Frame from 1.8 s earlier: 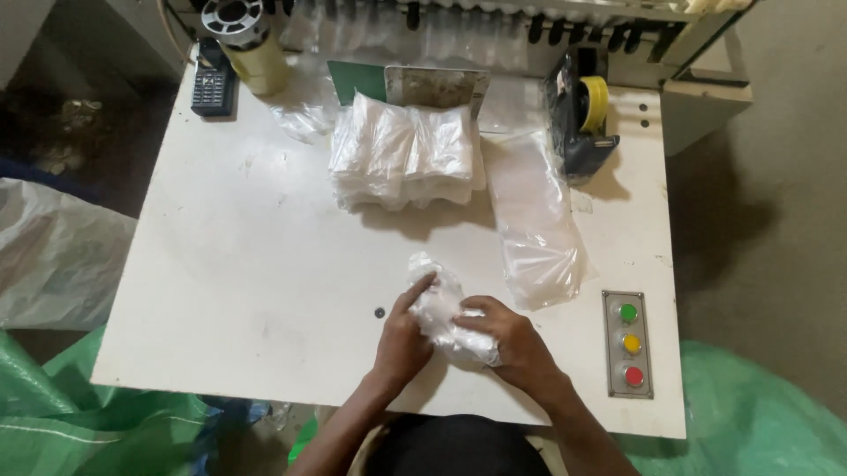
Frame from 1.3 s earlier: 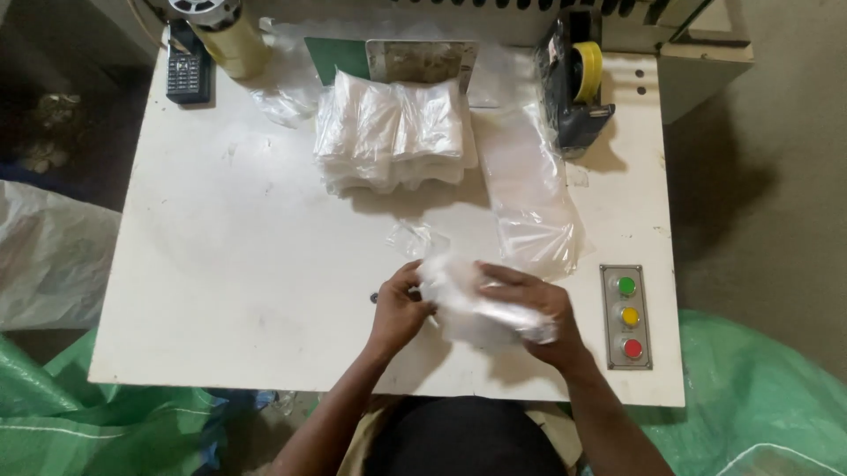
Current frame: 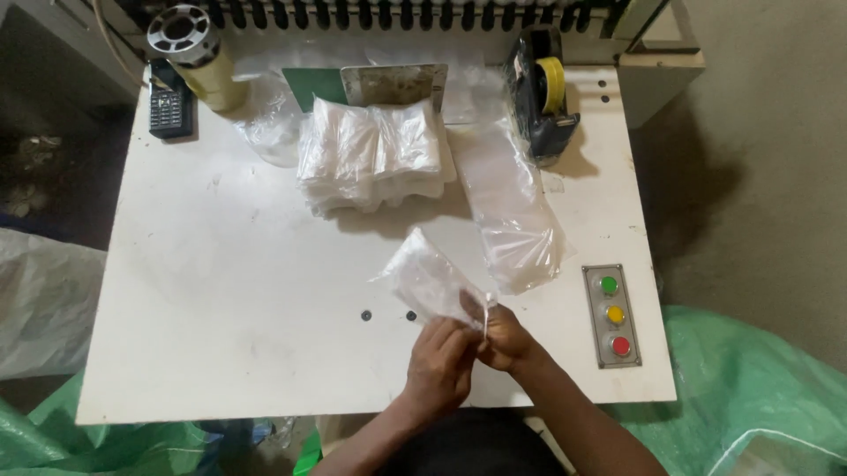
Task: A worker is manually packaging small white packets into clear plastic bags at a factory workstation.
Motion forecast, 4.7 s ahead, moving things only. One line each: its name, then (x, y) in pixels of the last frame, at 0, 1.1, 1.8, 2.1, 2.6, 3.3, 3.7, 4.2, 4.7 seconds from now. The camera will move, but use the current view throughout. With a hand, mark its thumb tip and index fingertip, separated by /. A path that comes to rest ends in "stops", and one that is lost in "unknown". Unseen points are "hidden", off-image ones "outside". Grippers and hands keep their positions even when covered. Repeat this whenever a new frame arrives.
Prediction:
folded bundle of white plastic bags: (431, 282) (376, 293) (309, 277) stops
bundle of white plastic bags: (510, 209) (510, 209) (496, 226) (468, 305) (440, 315) (439, 285) (423, 301) (459, 290) (458, 290)
left hand: (475, 339)/(478, 344) (382, 330)/(370, 288) (381, 280)/(352, 254) (480, 287)/(446, 275) (438, 313)/(438, 316) (397, 282)/(376, 266) (415, 298)/(412, 295) (263, 156)/(263, 157) (271, 180)/(285, 182)
right hand: (465, 295)/(466, 310) (355, 326)/(364, 263) (494, 215)/(515, 202) (467, 293)/(467, 280) (455, 338)/(447, 327) (448, 313)/(443, 285) (428, 316)/(426, 300) (467, 306)/(456, 273) (463, 303)/(454, 275)

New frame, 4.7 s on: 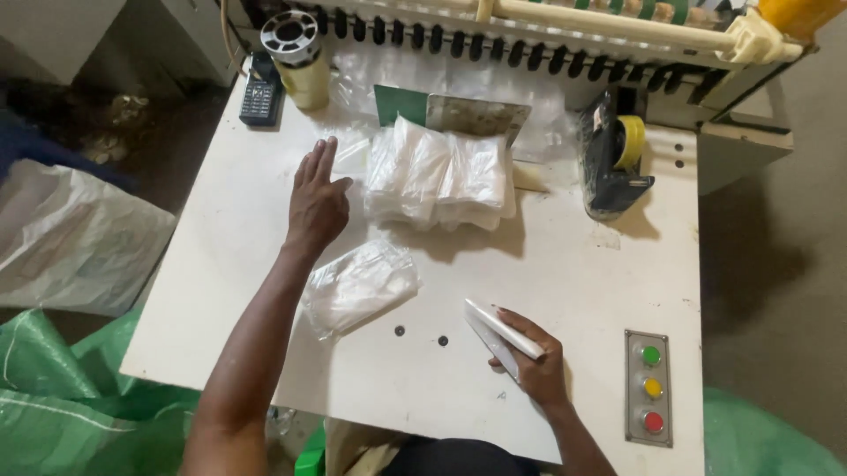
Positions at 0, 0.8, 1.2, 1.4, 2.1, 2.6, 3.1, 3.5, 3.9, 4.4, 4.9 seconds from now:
bundle of white plastic bags: (502, 333) (642, 349) (554, 329) (540, 326) (504, 303) (540, 319) (613, 367) (662, 368) (555, 359) (564, 363) (543, 338)
clear plastic bag: (343, 159) (512, 321) (534, 314) (509, 312) (485, 320) (479, 325) (486, 293) (561, 292) (532, 320) (500, 363) (495, 399)
left hand: (338, 187)/(350, 191) (532, 390)/(535, 378) (494, 305)/(487, 303) (474, 289)/(468, 294) (456, 321)/(445, 300) (445, 328)/(440, 326) (492, 318)/(484, 313) (541, 299)/(542, 305) (477, 312)/(480, 314) (473, 336)/(466, 339) (444, 353)/(428, 305)
right hand: (501, 345)/(496, 315) (637, 352)/(651, 334) (557, 336)/(565, 311) (537, 337)/(541, 310) (503, 313)/(501, 286) (530, 319)/(533, 297) (609, 371)/(614, 351) (651, 370)/(660, 350) (582, 385)/(547, 340) (560, 367)/(556, 344) (542, 347)/(538, 323)

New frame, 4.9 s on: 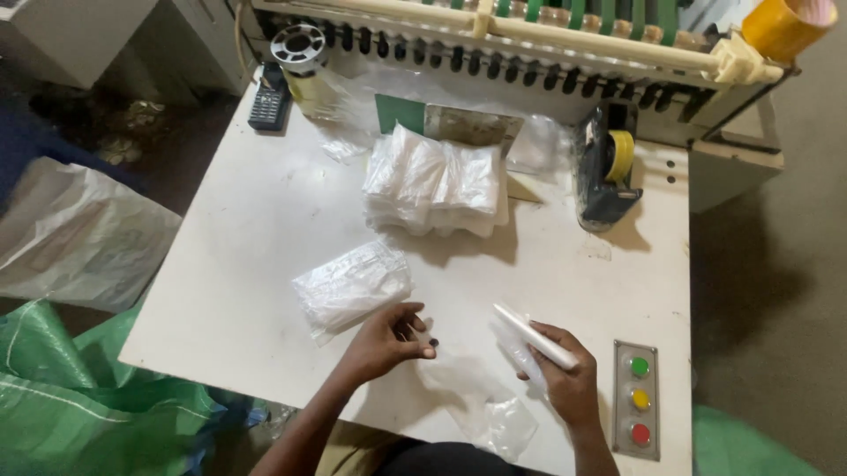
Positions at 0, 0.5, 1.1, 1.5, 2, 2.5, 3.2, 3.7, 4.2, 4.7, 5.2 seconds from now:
bundle of white plastic bags: (532, 341) (535, 339) (583, 336) (611, 375) (519, 360) (555, 350) (494, 359) (504, 360) (516, 371) (516, 349) (505, 308)
clear plastic bag: hidden (334, 141) (437, 314) (507, 335) (500, 331) (497, 315) (493, 322) (502, 332) (531, 304) (548, 333) (507, 295)
left hand: (435, 353)/(422, 307) (333, 109)/(303, 99) (464, 344)/(482, 333) (453, 316)/(445, 295) (460, 319)/(445, 305) (446, 310)/(441, 312) (465, 358)/(448, 349) (473, 345)/(461, 344) (489, 329)/(485, 326) (490, 336)/(505, 324) (518, 348)/(525, 333)
right hand: (532, 351)/(528, 328) (534, 342)/(532, 323) (578, 335)/(586, 322) (608, 374)/(619, 356) (533, 372)/(514, 348) (552, 346)/(554, 329) (496, 368)/(499, 344) (509, 364)/(514, 348) (521, 369)/(528, 361) (517, 363)/(507, 343) (517, 340)/(514, 334)

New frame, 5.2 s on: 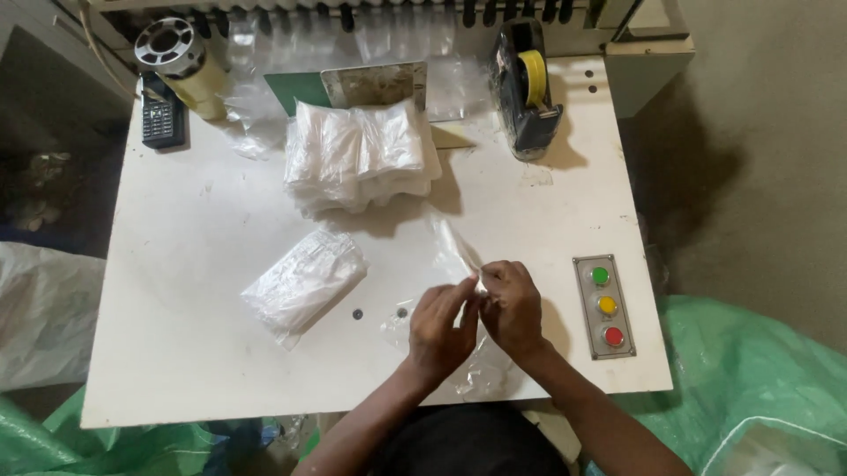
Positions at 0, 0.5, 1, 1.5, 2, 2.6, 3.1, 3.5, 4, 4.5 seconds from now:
bundle of white plastic bags: (463, 260) (425, 278) (468, 280) (468, 325) (471, 329) (363, 267) stops
clear plastic bag: (454, 247) (415, 273) (465, 279) (464, 322) (468, 326) hidden hidden hidden hidden hidden
bundle of white plastic bags: hidden hidden hidden hidden hidden hidden (267, 69) (248, 62) (224, 234) (457, 324)
stack of translucent plastic bags: hidden hidden hidden hidden hidden hidden (426, 60) (449, 80) (485, 198) (502, 210)
left hand: (477, 294)/(477, 278) (457, 301)/(466, 267) (494, 302)/(489, 300) (445, 326)/(437, 293) (465, 313)/(460, 303) (199, 145)/(225, 171) (216, 30)/(257, 84) (283, 75)/(273, 96) (251, 257)/(225, 225) (441, 307)/(406, 304)
right hand: (479, 287)/(476, 282) (484, 280)/(463, 276) (507, 309)/(482, 273) (473, 314)/(474, 288) (476, 301)/(470, 296) (484, 148)/(500, 145) (419, 66)/(452, 68) (441, 100)/(448, 91) (494, 260)/(477, 188) (467, 315)/(461, 285)

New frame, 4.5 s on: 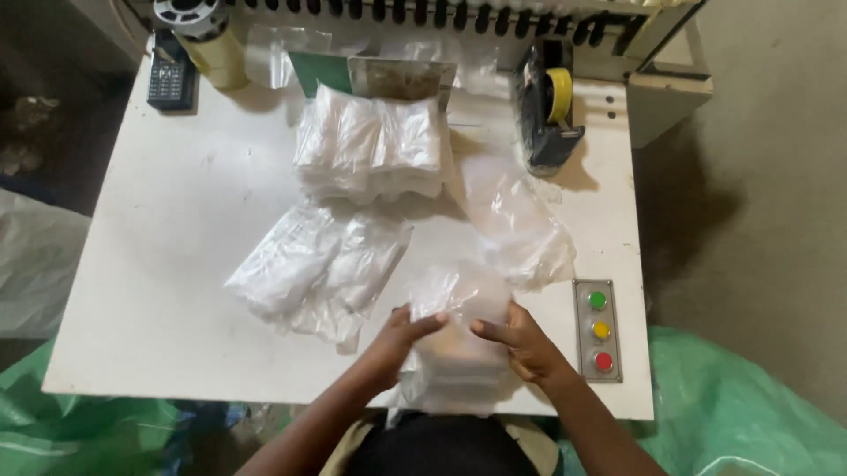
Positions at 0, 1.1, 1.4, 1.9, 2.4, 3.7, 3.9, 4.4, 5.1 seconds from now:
bundle of white plastic bags: (457, 333) (448, 330) (447, 329) (459, 347) (458, 316) (441, 326) (441, 336) (454, 331) (453, 329)
left hand: (445, 315)/(404, 306) (382, 436)/(388, 413) (417, 351)/(375, 325) (474, 375)/(455, 345) (454, 307)/(439, 303) (422, 311)/(416, 300) (429, 319)/(423, 316) (264, 131)/(252, 139) (259, 148)/(256, 136)
right hand: (470, 325)/(464, 294) (512, 332)/(509, 297) (501, 336)/(507, 304) (453, 331)/(457, 304) (471, 307)/(471, 299) (440, 357)/(456, 307) (441, 342)/(442, 306) (449, 352)/(446, 316) (446, 357)/(446, 313)

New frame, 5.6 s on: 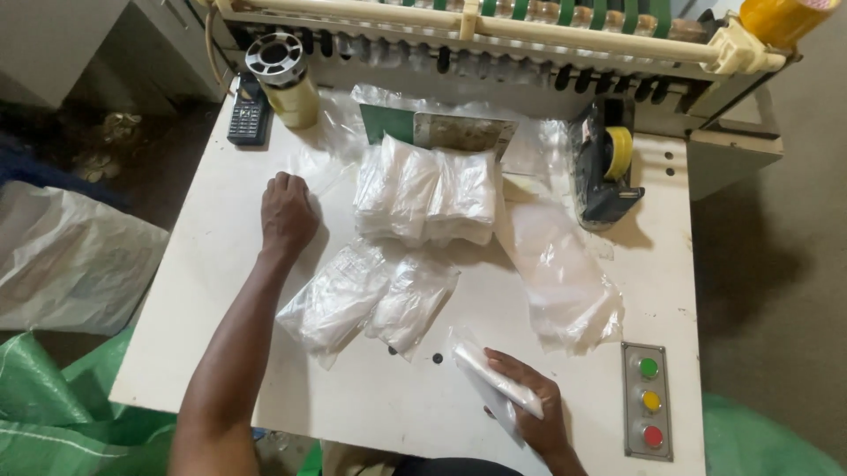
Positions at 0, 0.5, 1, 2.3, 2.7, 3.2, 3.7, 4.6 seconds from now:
bundle of white plastic bags: (495, 374) (520, 381) (676, 416) (588, 398) (534, 405) (515, 378) (521, 355) (553, 345)
clear plastic bag: (315, 169) (376, 317) (528, 407) (490, 397) (478, 397) (481, 323) (506, 311) (555, 339)
left hand: (302, 192)/(303, 193) (402, 383)/(402, 382) (515, 341)/(495, 306) (435, 376)/(428, 388) (467, 377)/(459, 379) (477, 367)/(488, 347) (505, 349)/(508, 344) (525, 425)/(544, 426)
right hand: (490, 396)/(487, 364) (515, 380)/(513, 351) (676, 413)/(685, 396) (580, 396)/(579, 372) (528, 429)/(521, 393) (517, 405)/(508, 372) (525, 370)/(526, 351) (565, 357)/(541, 349)

